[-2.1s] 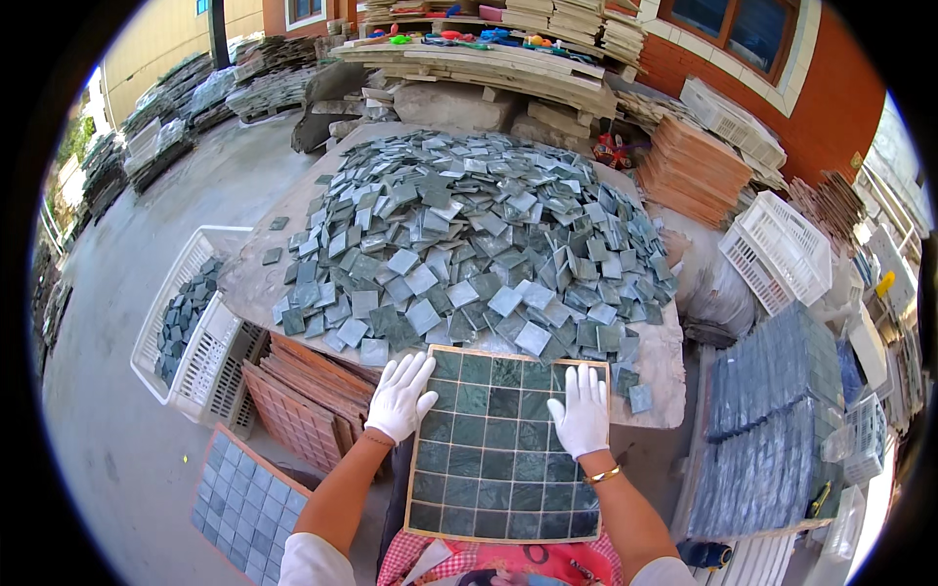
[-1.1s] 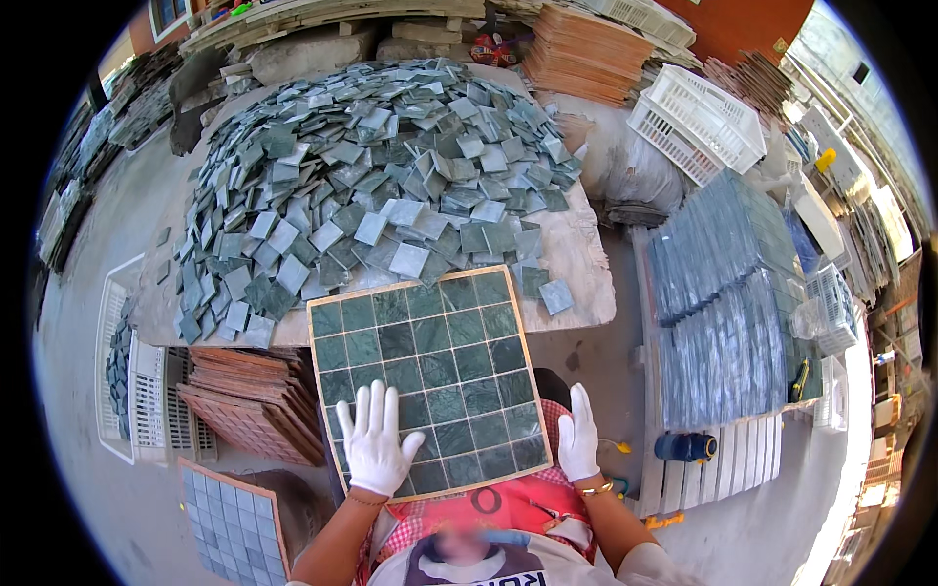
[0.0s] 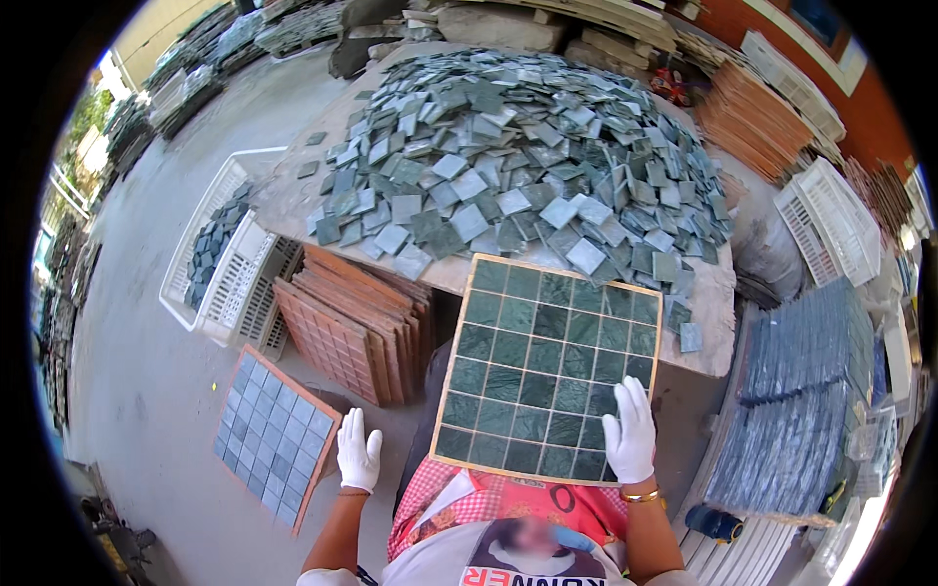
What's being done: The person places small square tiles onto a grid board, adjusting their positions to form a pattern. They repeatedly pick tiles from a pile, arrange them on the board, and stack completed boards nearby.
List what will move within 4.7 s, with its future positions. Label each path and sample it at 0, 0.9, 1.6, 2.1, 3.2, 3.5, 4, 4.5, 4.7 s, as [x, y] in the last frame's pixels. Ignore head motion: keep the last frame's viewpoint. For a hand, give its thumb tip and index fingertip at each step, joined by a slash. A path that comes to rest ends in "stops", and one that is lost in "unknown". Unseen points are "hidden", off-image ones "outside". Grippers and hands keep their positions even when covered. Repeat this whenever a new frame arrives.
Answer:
yellow grid tray: [550, 369] [546, 368] [547, 363] [552, 363] [588, 297] stops
orange grid tray: [325, 341] [325, 341] [316, 339] [310, 345] [423, 375] [521, 395] [554, 408] [538, 419] [526, 377]
left hand: [379, 433]/[356, 410] [411, 393]/[400, 373] [379, 355]/[366, 349] [350, 365]/[347, 368] [313, 473]/[326, 436] [401, 449]/[416, 431] [425, 445]/[439, 431] [408, 459]/[427, 443] [352, 396]/[381, 378]
right hand: [607, 416]/[618, 388] [505, 458]/[495, 442] [506, 457]/[497, 443] [507, 457]/[498, 443] [560, 451]/[538, 430] [616, 483]/[608, 468] [677, 401]/[664, 410] [640, 486]/[624, 466] [681, 410]/[633, 382]

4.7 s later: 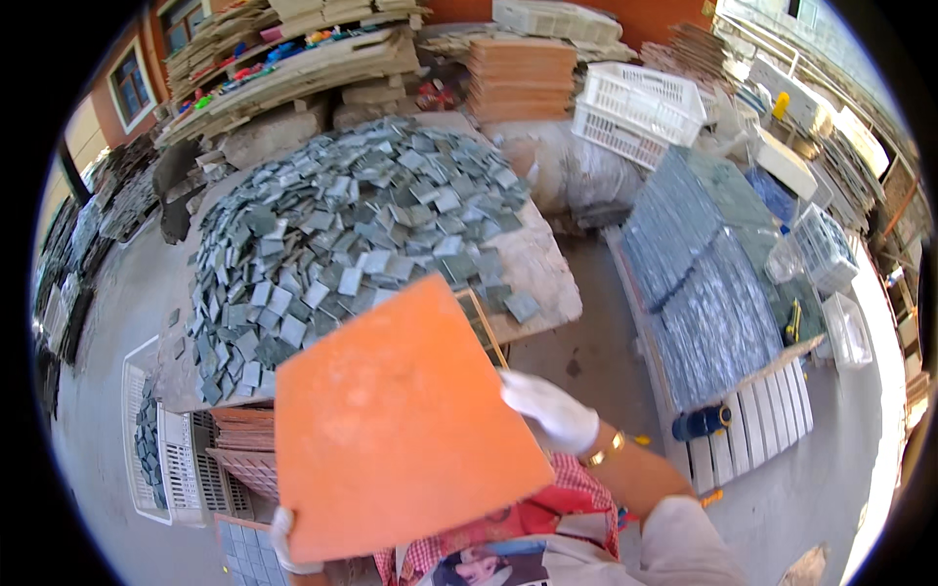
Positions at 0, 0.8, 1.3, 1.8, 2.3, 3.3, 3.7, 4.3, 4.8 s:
orange grid tray: [399, 425] [326, 386] [390, 433] [429, 426] [421, 409] [428, 421] [429, 422] [433, 416] [412, 364]
left hand: [281, 508]/[300, 484] [214, 509]/[226, 474] [313, 562]/[307, 528] [352, 507]/[368, 485] [347, 465]/[341, 476] [342, 455]/[359, 447] [355, 474]/[362, 457] [358, 439]/[366, 429] [323, 428]/[329, 401]
right hand: [506, 383]/[459, 383] [455, 398]/[445, 391] [513, 435]/[504, 394] [536, 410]/[527, 390] [522, 403]/[535, 390] [510, 398]/[508, 389] [520, 422]/[524, 415] [516, 396]/[509, 388] [522, 368]/[514, 347]

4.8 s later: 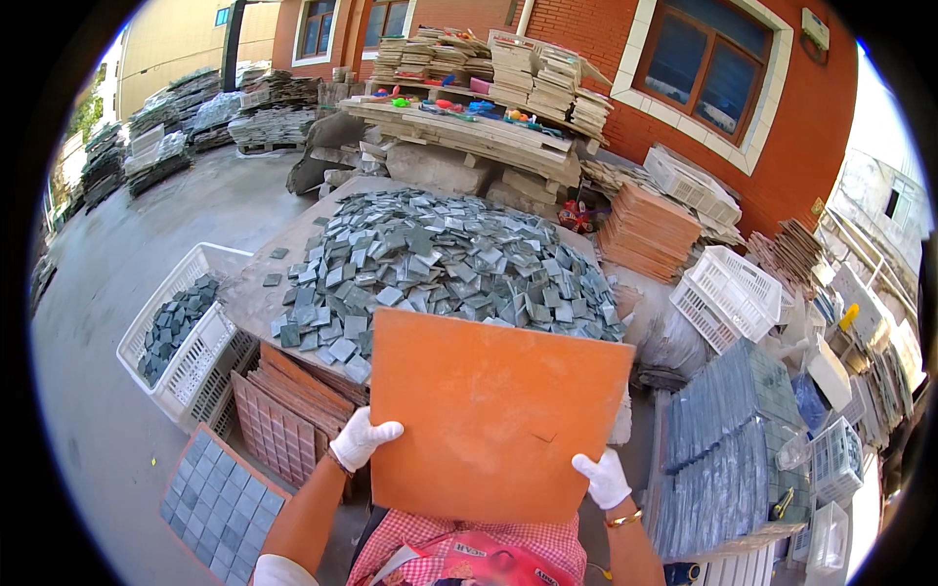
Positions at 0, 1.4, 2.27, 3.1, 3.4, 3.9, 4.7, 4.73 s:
yellow grid tray: hidden [464, 463] [469, 459] [500, 289] [495, 288] [495, 297] stops
orange grid tray: [494, 418] hidden hidden [466, 465] stops
left hand: [401, 425]/[409, 409] [428, 397]/[431, 376] [350, 475]/[362, 453] [420, 332]/[409, 324] [426, 300]/[430, 304] [454, 435]/[454, 397] [379, 508]/[354, 475] [385, 503]/[362, 467]
right hand: [572, 457]/[569, 442] [526, 411]/[532, 392] [565, 495]/[564, 473] [548, 366]/[569, 352] [556, 327]/[572, 322] [457, 473]/[468, 425] [550, 524]/[560, 504] [550, 525]/[558, 508]

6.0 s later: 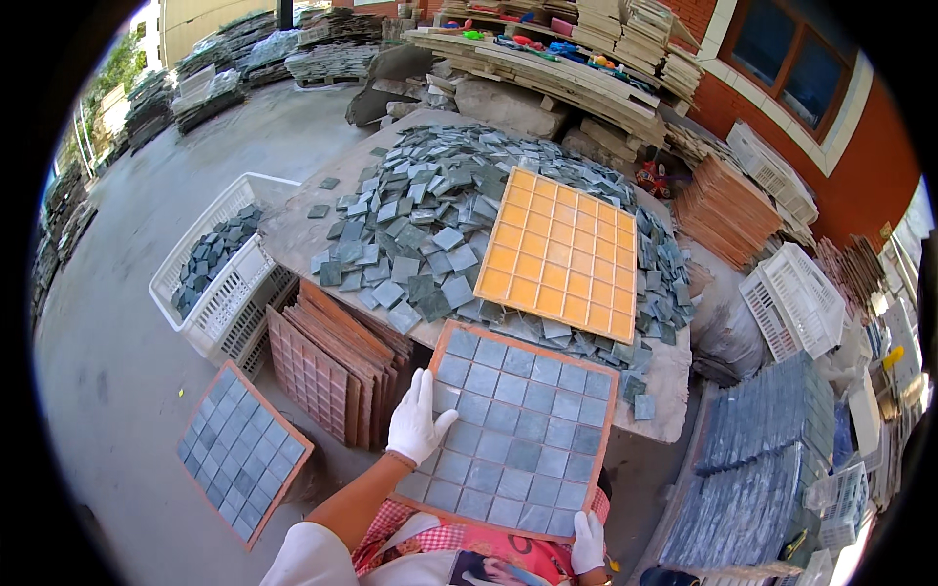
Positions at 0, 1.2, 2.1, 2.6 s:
orange grid tray: [510, 432] [247, 465] [238, 465] [236, 462]
left hand: [453, 410]/[426, 372] [202, 513]/[212, 506] [202, 502]/[214, 518] [213, 522]/[226, 523]
right hand: [580, 514]/[574, 518] [309, 455]/[318, 448] [297, 436]/[306, 429] [370, 421]/[364, 416]

